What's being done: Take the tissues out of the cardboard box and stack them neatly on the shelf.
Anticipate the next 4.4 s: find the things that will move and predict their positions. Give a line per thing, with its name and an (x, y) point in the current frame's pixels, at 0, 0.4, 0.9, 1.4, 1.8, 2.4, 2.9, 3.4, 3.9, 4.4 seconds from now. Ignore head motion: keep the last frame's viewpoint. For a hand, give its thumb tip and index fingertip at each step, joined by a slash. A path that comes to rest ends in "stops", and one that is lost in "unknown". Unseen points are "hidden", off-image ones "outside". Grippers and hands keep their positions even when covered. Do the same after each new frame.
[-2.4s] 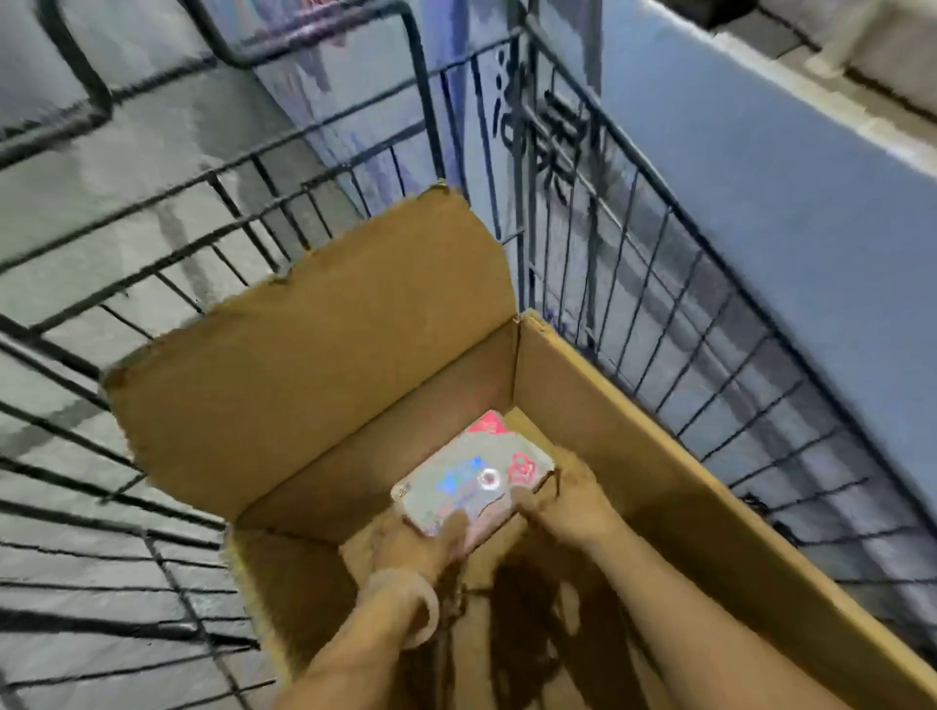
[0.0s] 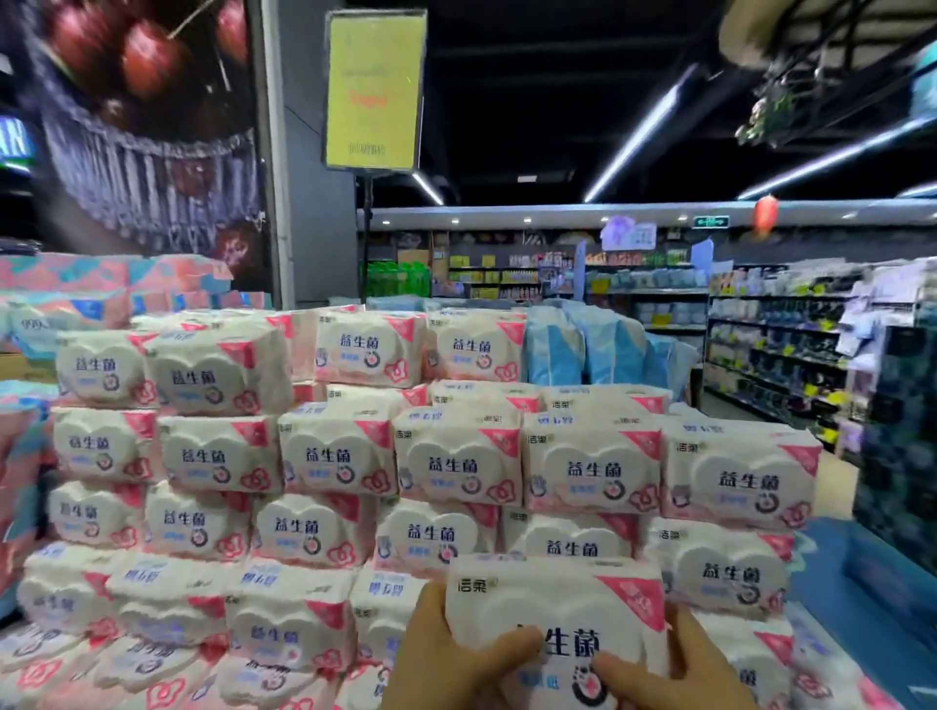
white and pink tissue pack: (558, 637) (478, 375) (494, 322) (494, 350) (493, 350) (489, 356) (474, 366) (471, 369) (467, 373) (465, 376)
left hand: (555, 635)/(496, 564) (463, 377)/(421, 347) (489, 318)/(453, 305) (474, 363)/(448, 325) (467, 373)/(445, 316) (457, 367)/(444, 323) (446, 376)/(426, 335) (451, 394)/(424, 340) (480, 404)/(448, 331) (475, 406)/(429, 321)
right hand: (580, 662)/(606, 588) (500, 395)/(526, 360) (515, 326)/(546, 307) (503, 353)/(534, 333) (506, 348)/(555, 305) (511, 351)/(533, 337) (502, 360)/(522, 342) (497, 365)/(517, 353) (484, 380)/(485, 332) (488, 388)/(502, 319)

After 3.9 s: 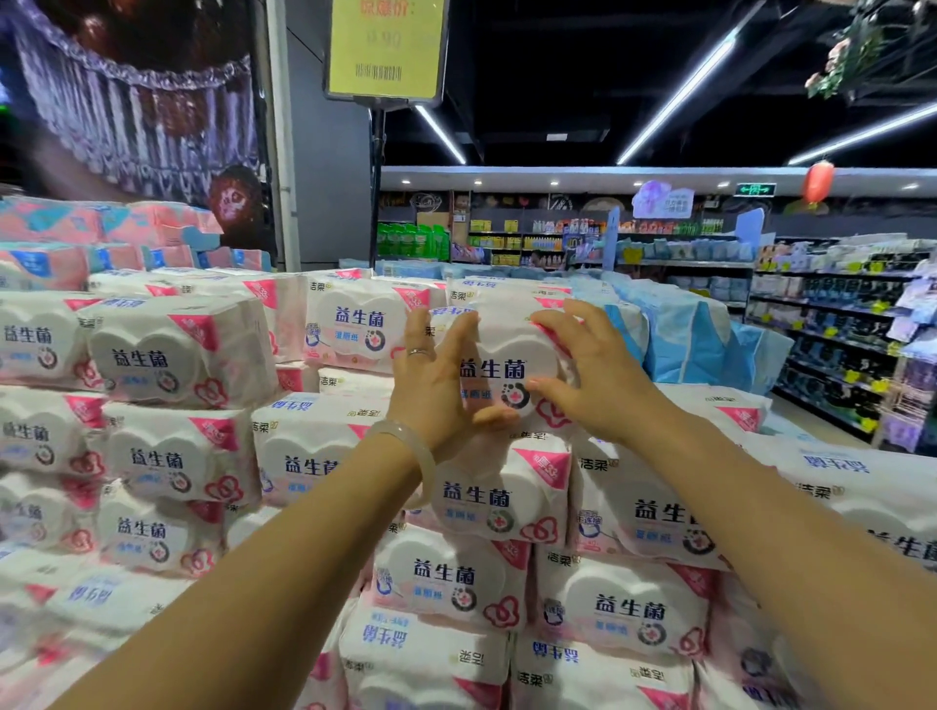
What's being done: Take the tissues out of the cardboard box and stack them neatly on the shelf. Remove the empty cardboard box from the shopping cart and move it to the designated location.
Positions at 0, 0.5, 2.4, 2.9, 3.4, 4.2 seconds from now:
left hand: (514, 411)/(474, 309) (508, 415)/(450, 295) outside unknown
right hand: (522, 380)/(526, 313) (528, 392)/(552, 296) outside outside outside outside

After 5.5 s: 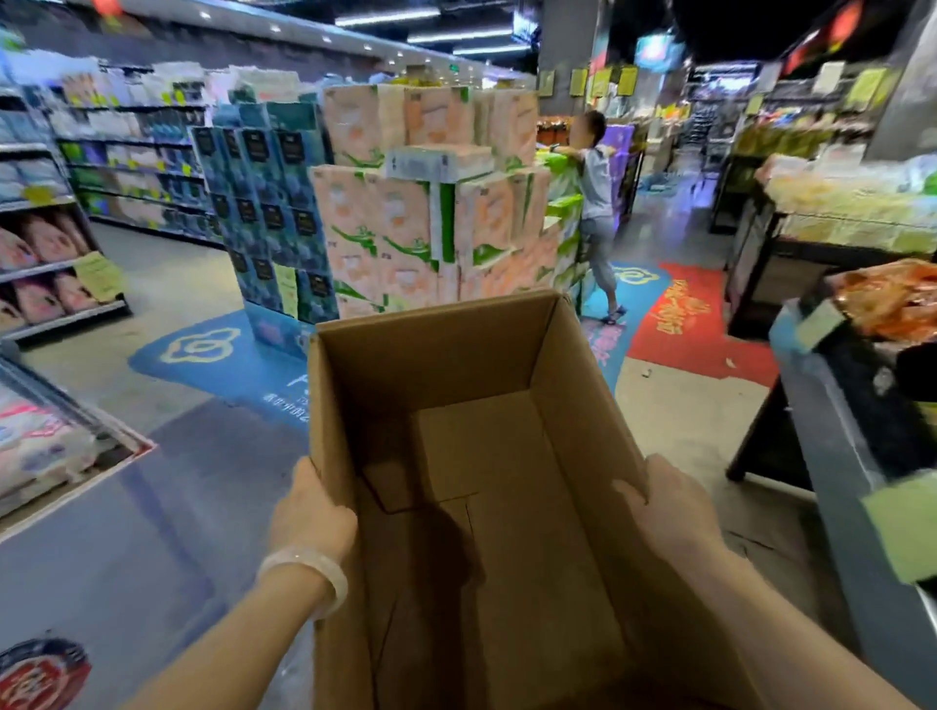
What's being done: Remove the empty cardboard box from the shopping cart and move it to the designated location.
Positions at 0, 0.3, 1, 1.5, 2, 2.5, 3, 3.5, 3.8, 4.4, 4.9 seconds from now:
open brown cardboard box: (490, 534) (550, 432) (623, 315) (658, 269) (681, 244) (713, 227) (723, 211) (715, 201) (704, 197) (689, 191) (663, 198)
left hand: (338, 497)/(328, 482) (443, 408)/(435, 391) (570, 276)/(563, 253) (611, 241)/(605, 221) (645, 220)/(644, 214) (679, 207)/(680, 203) (695, 194)/(693, 191) (688, 187)/(685, 186) (678, 185)/(677, 183) (667, 182)/(666, 180) (642, 196)/(641, 195)
right hand: (616, 471)/(640, 482) (649, 431)/(663, 434) (696, 300)/(706, 302) (715, 250)/(724, 248) (733, 231)/(740, 232) (759, 213)/(765, 216) (762, 200)/(768, 200) (746, 189)/(750, 190) (730, 188)/(734, 189) (711, 184)/(714, 186) (679, 193)/(682, 193)

